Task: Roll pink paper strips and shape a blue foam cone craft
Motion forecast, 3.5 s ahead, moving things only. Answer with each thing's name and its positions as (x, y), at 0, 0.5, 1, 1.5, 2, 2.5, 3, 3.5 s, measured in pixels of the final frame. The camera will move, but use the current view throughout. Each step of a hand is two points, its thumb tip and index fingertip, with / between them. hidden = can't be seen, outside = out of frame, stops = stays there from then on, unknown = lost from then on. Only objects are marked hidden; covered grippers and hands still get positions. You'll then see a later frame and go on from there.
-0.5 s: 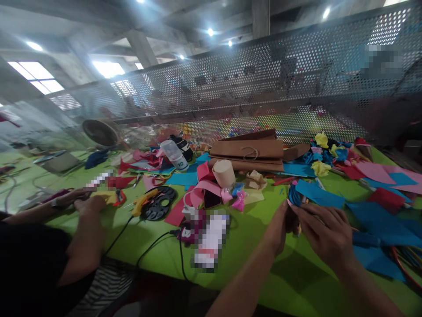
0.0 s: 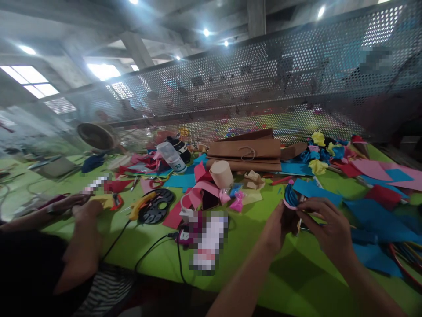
blue foam cone craft with pink trim: (291, 203) (290, 203) (288, 201) (291, 204) (291, 205) (292, 209) (294, 214) (294, 222)
left hand: (285, 199)/(296, 213) (280, 197)/(298, 211) (278, 196)/(292, 212) (282, 197)/(295, 214) (281, 196)/(296, 209) (282, 197)/(297, 210) (286, 202)/(296, 220) (286, 205)/(298, 225)
right hand: (300, 211)/(300, 209) (303, 212)/(299, 210) (302, 214)/(303, 209) (303, 212)/(302, 209) (303, 213)/(304, 210) (303, 215)/(307, 211) (303, 214)/(303, 203) (306, 221)/(298, 209)

